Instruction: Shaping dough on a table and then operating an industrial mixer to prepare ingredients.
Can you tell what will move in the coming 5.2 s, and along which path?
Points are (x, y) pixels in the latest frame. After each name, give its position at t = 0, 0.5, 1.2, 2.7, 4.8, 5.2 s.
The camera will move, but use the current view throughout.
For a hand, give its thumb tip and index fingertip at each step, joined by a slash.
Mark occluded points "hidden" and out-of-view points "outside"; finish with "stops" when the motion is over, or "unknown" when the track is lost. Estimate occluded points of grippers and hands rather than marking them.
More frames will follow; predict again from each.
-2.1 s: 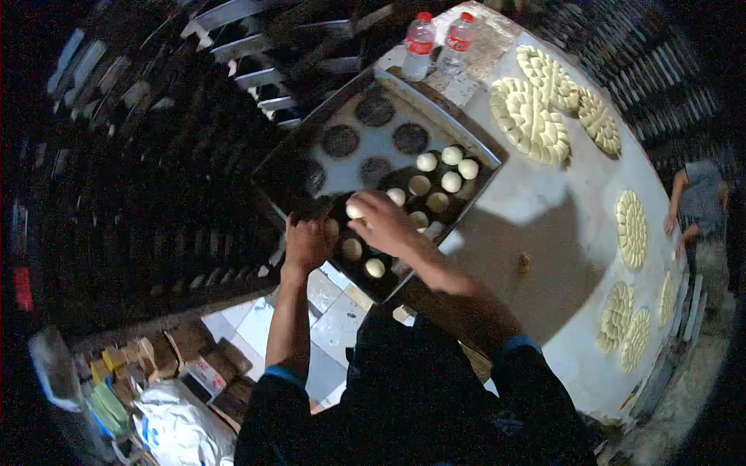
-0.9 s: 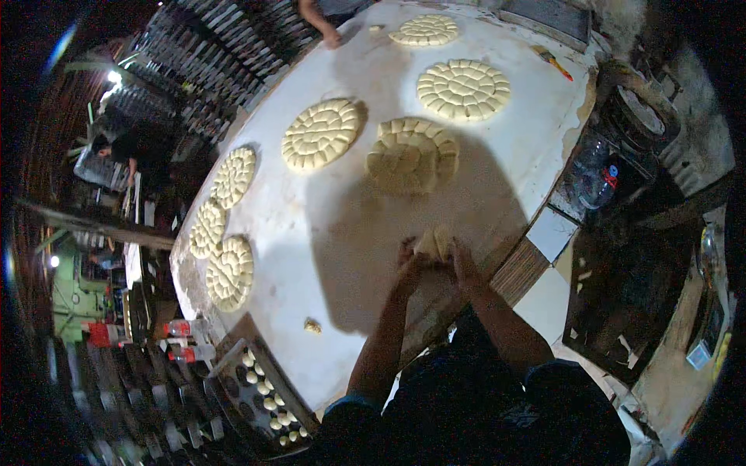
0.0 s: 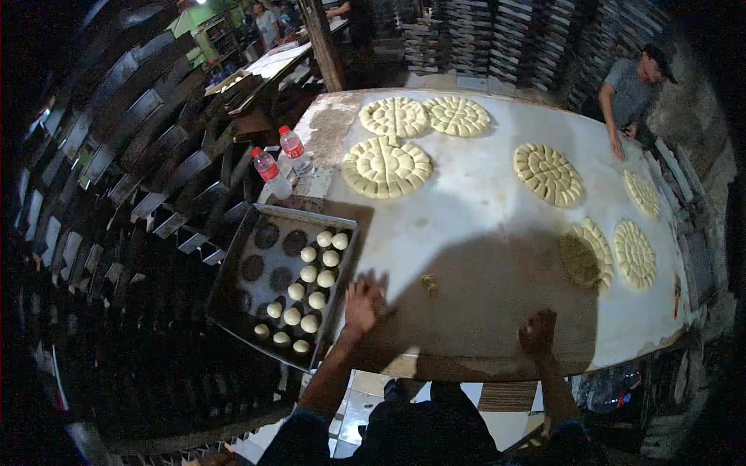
dough ball: hidden hidden hidden hidden (373, 322) (407, 333)
dough ball: hidden hidden hidden hidden (528, 305) (512, 306)
left hand: (391, 304)/(381, 283) (375, 314)/(371, 306) (419, 311)/(417, 302) (601, 305)/(599, 307) (379, 313)/(385, 316) (414, 331)/(414, 324)
right hand: (522, 324)/(531, 322) (511, 304)/(517, 287) (507, 290)/(514, 288) (610, 297)/(605, 295) (517, 300)/(521, 298) (506, 297)/(509, 295)

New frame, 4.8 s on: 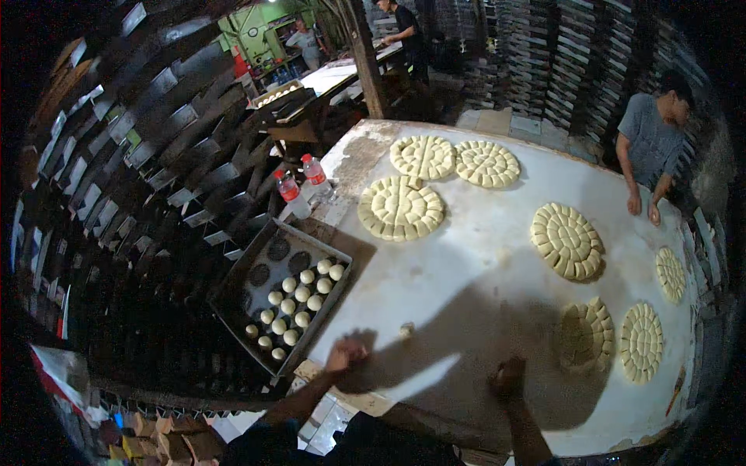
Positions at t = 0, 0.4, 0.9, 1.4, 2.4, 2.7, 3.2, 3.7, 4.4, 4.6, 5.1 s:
dough ball: (353, 351) (380, 370) (297, 271) stops
dough ball: (507, 375) (488, 372) (301, 260) (308, 253) stops
dough ball: hidden hidden hidden hidden (528, 342) (442, 368) (346, 364) (362, 369) (374, 324) (365, 361) (350, 362)
dough ball: hidden hidden hidden hidden (537, 354) (463, 380) (494, 424) (498, 409) (522, 356) (502, 385) (373, 374)
left hand: (360, 345)/(366, 348) (385, 370)/(388, 364) (304, 277)/(300, 259) (424, 352)/(424, 341) (530, 339)/(527, 338) (444, 367)/(454, 364) (361, 369)/(359, 357) (381, 380)/(380, 363) (381, 328)/(380, 322) (380, 367)/(380, 359) (367, 374)/(372, 359)
right hand: (493, 369)/(498, 368) (486, 362)/(490, 361) (297, 266)/(301, 250) (453, 352)/(458, 352) (534, 347)/(532, 352) (468, 382)/(469, 373) (493, 412)/(501, 411) (484, 410)/(490, 403) (513, 350)/(525, 344) (494, 375)/(499, 373) (370, 371)/(375, 364)

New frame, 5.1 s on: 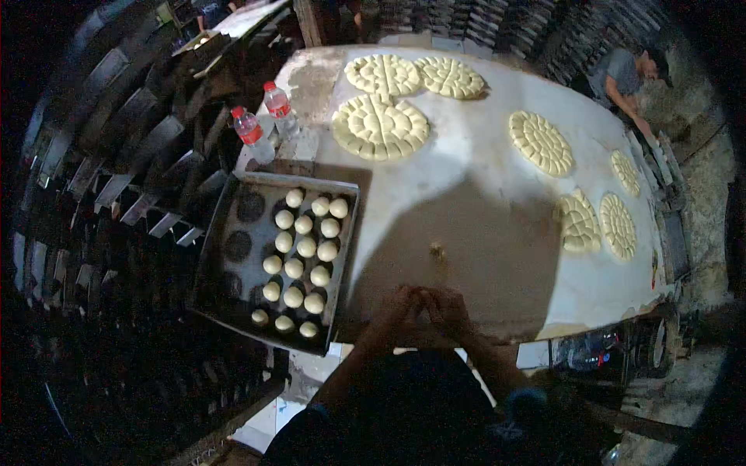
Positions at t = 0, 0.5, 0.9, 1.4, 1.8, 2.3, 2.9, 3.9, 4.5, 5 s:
dough ball: (408, 301) (396, 305) (404, 252) (403, 256) (302, 290) (227, 309) hidden (237, 308) stops
dough ball: (438, 303) (455, 262) (502, 263) (508, 247) (499, 266) (272, 291) hidden (249, 281) stops
dough ball: hidden hidden hidden hidden hidden hidden hidden (432, 271) (400, 250) (392, 253)
dough ball: hidden hidden hidden hidden hidden hidden hidden (490, 297) (526, 270) (520, 257)
left hand: (423, 308)/(420, 289) (397, 304)/(388, 296) (407, 252)/(399, 247) (414, 252)/(412, 239) (323, 303)/(311, 286) (248, 308)/(236, 294) (543, 247)/(536, 228) (441, 279)/(433, 265) (413, 248)/(404, 246) (402, 253)/(395, 243)
right hand: (423, 304)/(422, 294) (442, 262)/(443, 255) (489, 264)/(494, 258) (499, 240)/(502, 241) (493, 266)/(495, 265) (276, 303)/(270, 290) (551, 289)/(555, 288) (489, 292)/(497, 287) (512, 266)/(519, 263) (507, 259)/(514, 252)

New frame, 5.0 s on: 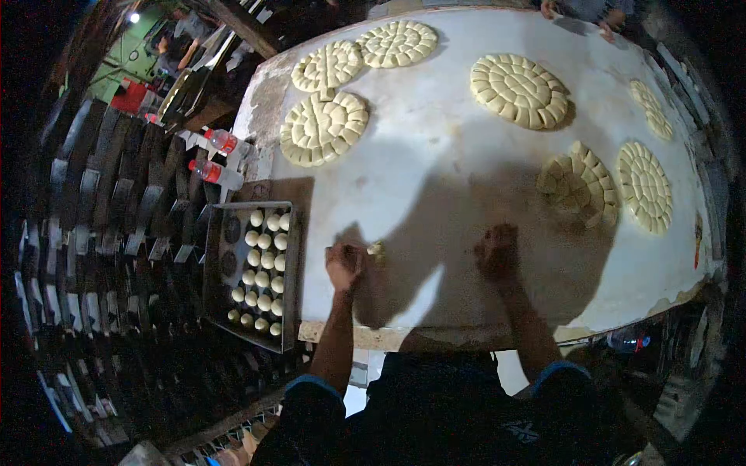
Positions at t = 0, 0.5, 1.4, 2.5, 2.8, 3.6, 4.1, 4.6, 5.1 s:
dough ball: (349, 256) (345, 245) (371, 297) (340, 304) (352, 259) (240, 273) stops
dough ball: (497, 245) (514, 225) (402, 289) (514, 280) (519, 239) (249, 255) (246, 255) (243, 255) (240, 256)
left hand: (359, 255)/(350, 246) (355, 243)/(348, 235) (384, 298)/(387, 287) (349, 288)/(342, 278) (365, 263)/(358, 250) (247, 275)/(234, 262) (428, 232)/(432, 199) (540, 164)/(523, 154) (432, 265)/(432, 251)
right hand: (479, 249)/(488, 239) (501, 218)/(508, 210) (379, 285)/(393, 288) (490, 281)/(496, 272) (506, 232)/(513, 229) (240, 268)/(235, 255) (513, 260)/(521, 258) (542, 275)/(548, 274) (449, 260)/(453, 257)

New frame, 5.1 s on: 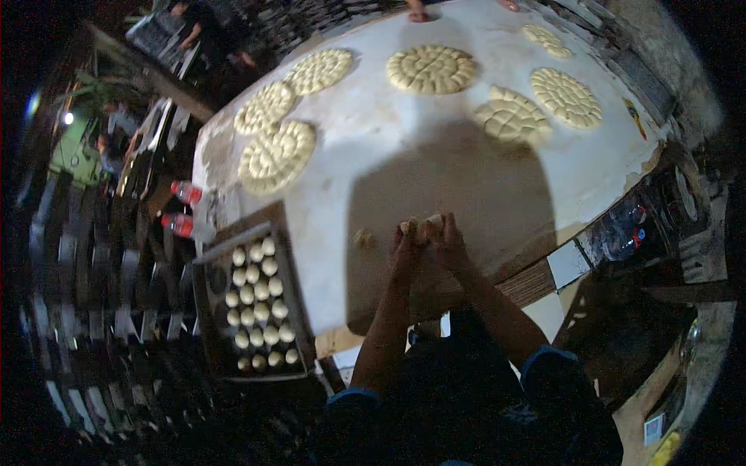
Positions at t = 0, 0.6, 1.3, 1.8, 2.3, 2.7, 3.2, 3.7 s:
dough ball: (409, 228) (333, 304) (343, 258) (348, 250) (221, 282) (231, 279) stops
dough ball: (435, 223) (502, 241) (469, 199) (475, 176) (362, 210) (243, 260) hidden hidden
left hand: (418, 234)/(412, 224) (350, 299)/(338, 296) (349, 260)/(344, 252) (362, 257)/(354, 248) (232, 281)/(215, 275) (233, 291)/(208, 287) (471, 163)/(461, 153) (488, 140)/(472, 139)
right hand: (431, 223)/(433, 223) (486, 244)/(492, 236) (457, 207)/(461, 197) (459, 177)/(465, 172) (351, 230)/(347, 213) (246, 273)/(234, 263) (520, 197)/(526, 197) (524, 186)/(527, 187)

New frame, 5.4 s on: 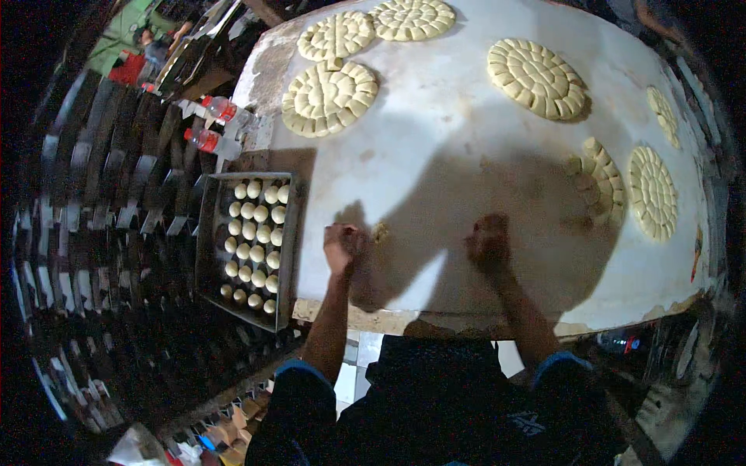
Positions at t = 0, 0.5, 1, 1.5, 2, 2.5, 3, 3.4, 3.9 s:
dough ball: (347, 239) (362, 228) (220, 280) (207, 284) stops
dough ball: (487, 238) (505, 220) (342, 229) (272, 266) hidden hidden hidden (217, 283) (217, 283)
dough piece: hidden hidden hidden hidden hidden (550, 171) (463, 262) (333, 272) (367, 292)
dough piece: hidden hidden hidden hidden hidden (577, 208) (496, 268) (521, 281) (488, 289)
left hand: (358, 242)/(353, 233) (362, 241)/(359, 230) (223, 288)/(217, 281) (204, 288)/(191, 280) (555, 176)/(546, 161) (564, 172)/(568, 168) (471, 265)/(472, 253) (338, 270)/(339, 268) (382, 285)/(379, 271)
right hand: (471, 245)/(478, 234) (489, 210)/(500, 206) (349, 242)/(349, 226) (251, 278)/(247, 269) (544, 249)/(538, 247) (581, 193)/(566, 183) (493, 264)/(494, 261) (507, 284)/(523, 273) (474, 285)/(481, 278)

